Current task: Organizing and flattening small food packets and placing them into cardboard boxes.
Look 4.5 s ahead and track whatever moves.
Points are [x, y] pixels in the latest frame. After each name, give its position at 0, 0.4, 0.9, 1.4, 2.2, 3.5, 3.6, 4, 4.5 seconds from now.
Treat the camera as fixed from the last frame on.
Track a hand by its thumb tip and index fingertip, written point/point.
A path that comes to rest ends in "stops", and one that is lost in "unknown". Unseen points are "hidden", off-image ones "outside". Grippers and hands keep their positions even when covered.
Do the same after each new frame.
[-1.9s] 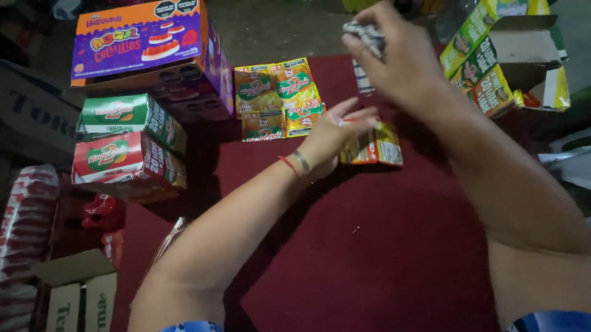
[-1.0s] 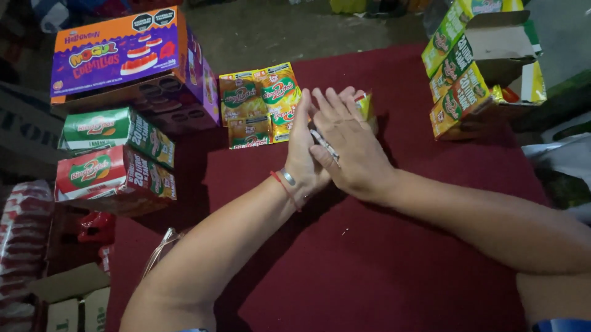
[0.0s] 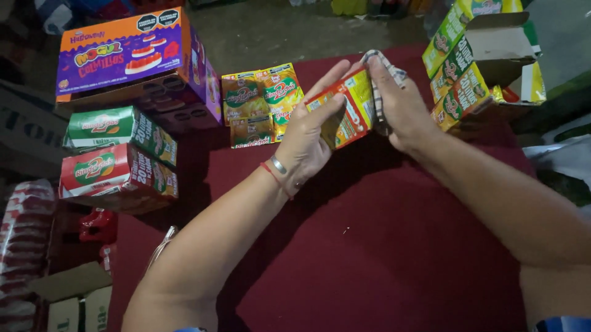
blue and white checkered cloth: [383, 83] [379, 86] [342, 120] [333, 128] [354, 102] [383, 129] [384, 129] [401, 124] hidden
yellow-orange drink powder packet: [345, 111] [368, 59] [339, 135] [376, 89] [343, 117] [340, 109] [341, 109] [350, 105] hidden
left hand: [346, 95]/[348, 64] [308, 83]/[344, 85] [305, 85]/[362, 90] [303, 80]/[369, 83] [320, 91]/[358, 94] [345, 103]/[339, 91] [347, 105]/[341, 94] [352, 110]/[335, 84] [357, 117]/[359, 106]
right hand: [371, 60]/[356, 73] [360, 75]/[377, 67] [327, 102]/[332, 73] [317, 117]/[331, 67] [342, 85]/[367, 41] [357, 125]/[360, 101] [359, 124]/[362, 104] [374, 108]/[373, 98] unknown

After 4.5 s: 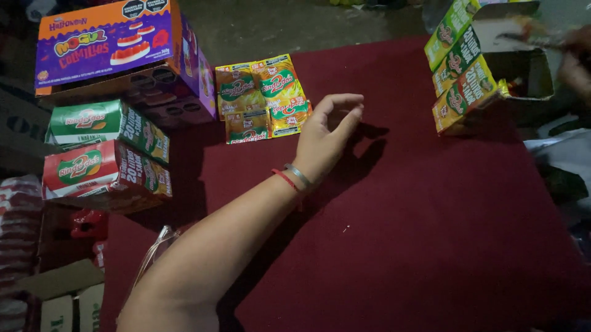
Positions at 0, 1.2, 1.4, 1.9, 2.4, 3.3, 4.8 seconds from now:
blue and white checkered cloth: hidden [399, 125] [337, 144] [367, 121] [369, 133] [316, 122] [333, 117]
yellow-orange drink powder packet: [289, 117] [289, 117] [281, 120] [329, 102] [325, 100] [356, 93] [330, 130]
left hand: [359, 111]/[361, 100] [378, 169]/[389, 174] [389, 208]/[389, 204] [366, 144]/[375, 145] [321, 84]/[334, 84] [297, 82]/[362, 80] [297, 80]/[363, 90]

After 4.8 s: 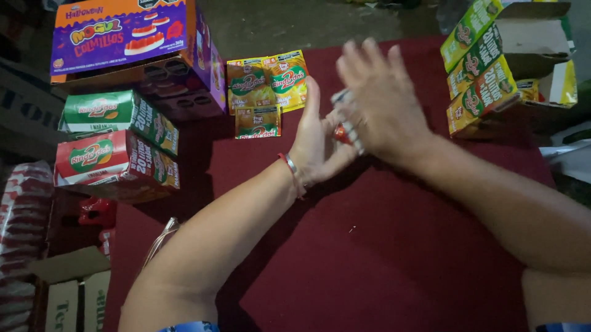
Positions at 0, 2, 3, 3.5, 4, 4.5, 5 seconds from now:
blue and white checkered cloth: [345, 118] hidden [587, 103] [345, 120] [363, 112] [376, 127] [383, 130]
yellow-orange drink powder packet: [343, 132] hidden [535, 89] stops
yellow-orange drink powder packet: [287, 80] [287, 80] [287, 80] [290, 81] [343, 76] [360, 84] [358, 81]
left hand: [310, 79]/[378, 92] [380, 127]/[394, 114] [382, 130]/[395, 121] [379, 168]/[386, 178] [380, 163]/[386, 174] [324, 102]/[334, 87] [319, 92]/[322, 86]

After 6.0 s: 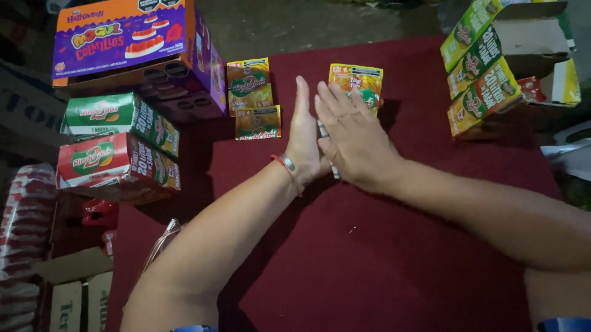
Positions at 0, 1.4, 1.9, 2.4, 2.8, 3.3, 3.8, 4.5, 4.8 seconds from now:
blue and white checkered cloth: [328, 148] [342, 107] [397, 83] [377, 120] [342, 106] [341, 106] [342, 105] [331, 108] [331, 108]
yellow-orange drink powder packet: [356, 97] [342, 113] [353, 89] [329, 96] [338, 111] [338, 114] [338, 110] [336, 114] [335, 114]
left hand: [300, 76]/[345, 105] [322, 77]/[365, 91] [327, 78]/[359, 76] [289, 73]/[352, 73] [311, 76]/[367, 85] [312, 77]/[366, 91] [308, 80]/[361, 87] [308, 75]/[366, 85] [310, 75]/[367, 81]
right hand: [321, 137]/[315, 94] [341, 78]/[346, 44] [375, 54]/[389, 59] [354, 102]/[352, 91] [339, 97]/[340, 59] [334, 102]/[342, 64] [327, 111]/[343, 97] [330, 114]/[329, 74] [331, 115]/[330, 75]

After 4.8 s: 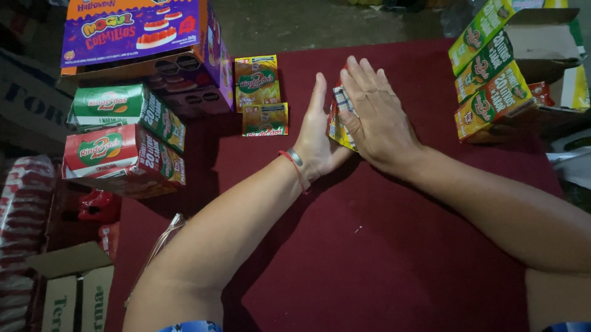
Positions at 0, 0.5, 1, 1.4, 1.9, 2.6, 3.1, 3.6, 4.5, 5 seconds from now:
blue and white checkered cloth: [343, 106] [342, 105] [343, 106] [343, 106] [343, 107] [343, 107] [344, 107] [341, 116] [335, 126] [337, 125]
yellow-orange drink powder packet: [347, 113] [346, 112] [347, 113] [347, 113] [348, 114] [347, 114] [348, 114] [353, 108] [358, 98] [364, 101]
left hand: [322, 72]/[379, 80] [319, 74]/[378, 86] [322, 73]/[380, 82] [322, 74]/[381, 82] [323, 74]/[380, 85] [324, 73]/[382, 84] [323, 74]/[382, 82] [315, 73]/[375, 79] [315, 77]/[361, 89] [317, 72]/[371, 83]
right hand: [342, 113]/[343, 73] [343, 113]/[342, 73] [344, 111]/[343, 72] [344, 112]/[342, 73] [344, 112]/[342, 73] [343, 113]/[342, 73] [344, 113]/[342, 73] [355, 120]/[338, 81] [334, 129]/[327, 101] [332, 128]/[327, 88]

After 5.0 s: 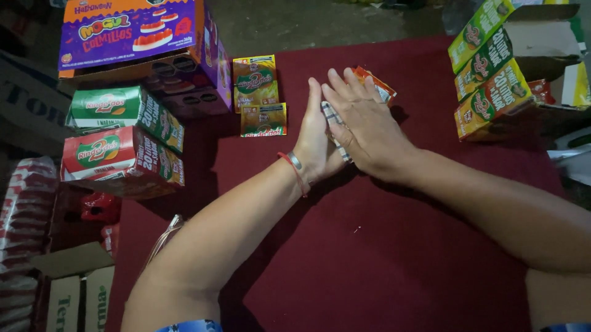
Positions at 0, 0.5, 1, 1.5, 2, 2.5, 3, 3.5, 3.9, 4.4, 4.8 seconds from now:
blue and white checkered cloth: [334, 124] [334, 124] [337, 118] [338, 119] [340, 114] [340, 114] [343, 111] [354, 94] [340, 119] [325, 146] [319, 176]
yellow-orange drink powder packet: [362, 100] [362, 99] [356, 111] [355, 111] [347, 123] [347, 123] [347, 123] [344, 109] [335, 105] [349, 95] [344, 98]
left hand: [314, 71]/[369, 82] [319, 72]/[373, 81] [318, 71]/[378, 80] [318, 74]/[380, 80] [320, 75]/[383, 80] [320, 75]/[383, 80] [321, 76]/[386, 88] [309, 73]/[372, 77] [300, 72]/[362, 74] [298, 70]/[351, 91] [290, 67]/[358, 75]
right hand: [330, 128]/[324, 87] [329, 129]/[323, 87] [333, 121]/[328, 78] [336, 118]/[328, 79] [338, 113]/[332, 74] [339, 112]/[333, 73] [340, 110]/[335, 69] [352, 94]/[354, 55] [339, 116]/[338, 74] [317, 155]/[316, 107] [332, 182]/[317, 152]

